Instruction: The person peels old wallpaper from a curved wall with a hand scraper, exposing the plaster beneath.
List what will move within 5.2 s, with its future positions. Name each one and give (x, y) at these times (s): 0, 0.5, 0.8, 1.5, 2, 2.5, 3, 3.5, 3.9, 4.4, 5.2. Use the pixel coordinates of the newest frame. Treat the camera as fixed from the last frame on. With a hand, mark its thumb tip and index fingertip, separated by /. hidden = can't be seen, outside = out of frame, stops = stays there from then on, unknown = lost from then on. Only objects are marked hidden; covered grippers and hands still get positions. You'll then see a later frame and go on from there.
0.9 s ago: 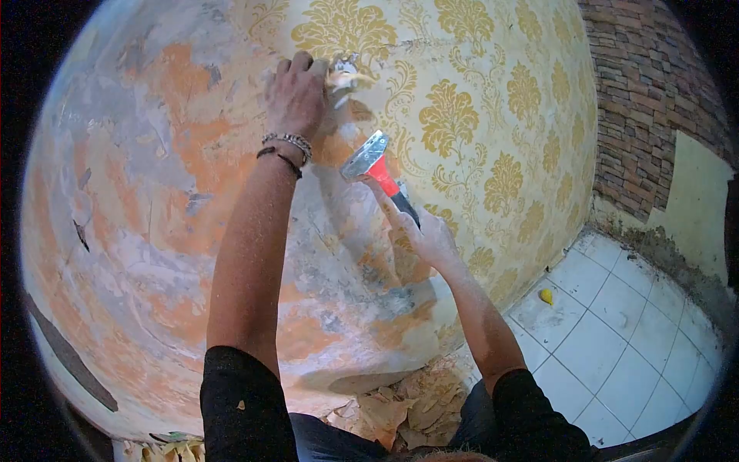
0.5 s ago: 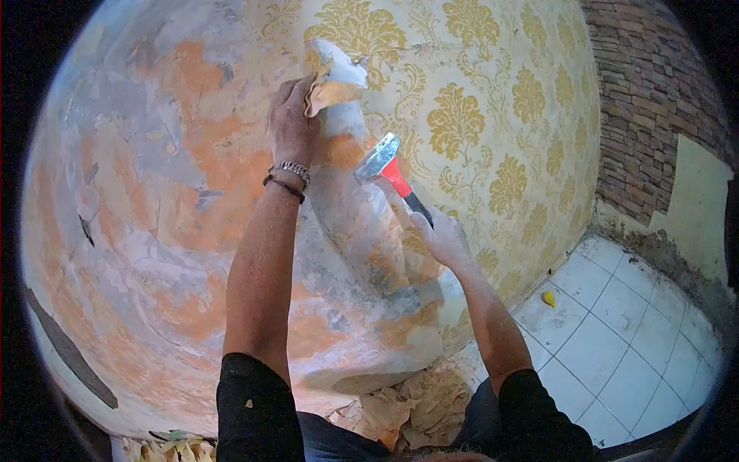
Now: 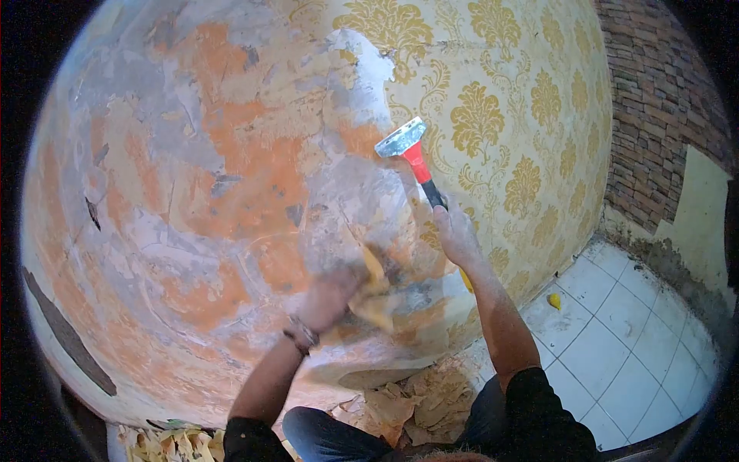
red and yellow handled scraper: (423, 177) (349, 144) (345, 136) (353, 120) (352, 128) (332, 156) (348, 158) (374, 149) (402, 141) (408, 109) (386, 112)
left hand: (352, 300)/(363, 271) (380, 308)/(363, 271) (365, 251)/(371, 257) (362, 233)/(366, 237) (356, 230)/(364, 239) (356, 263)/(364, 268) (391, 266)/(396, 273) (428, 251)/(427, 248) (443, 293)/(436, 262) (343, 376)/(349, 356) (353, 379)/(356, 358)
right hand: (435, 209)/(438, 194) (349, 183)/(361, 144) (344, 163)/(361, 123) (352, 146)/(371, 108) (349, 141)/(370, 103) (330, 174)/(351, 128) (350, 185)/(364, 141) (378, 163)/(381, 126) (409, 155)/(405, 123) (419, 126)/(409, 97) (391, 124)/(384, 91)

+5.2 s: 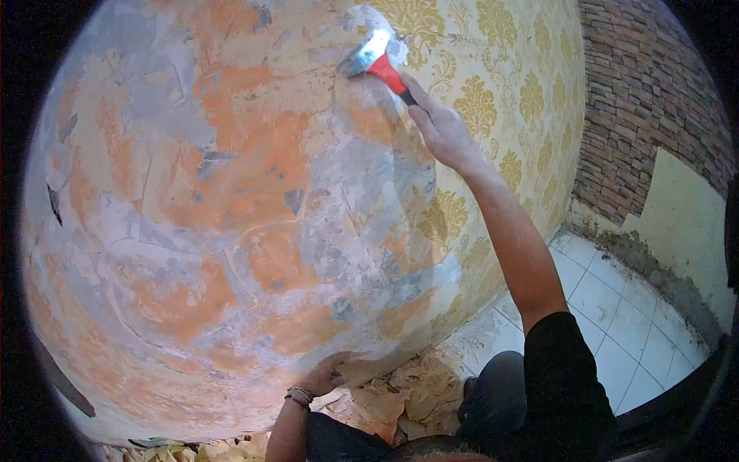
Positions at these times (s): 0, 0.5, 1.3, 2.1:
red and yellow handled scraper: (405, 95) (378, 68) (359, 52) (376, 21)
right hand: (410, 107)/(404, 73) (381, 86)/(385, 50) (355, 61)/(366, 20) (382, 38)/(384, 8)

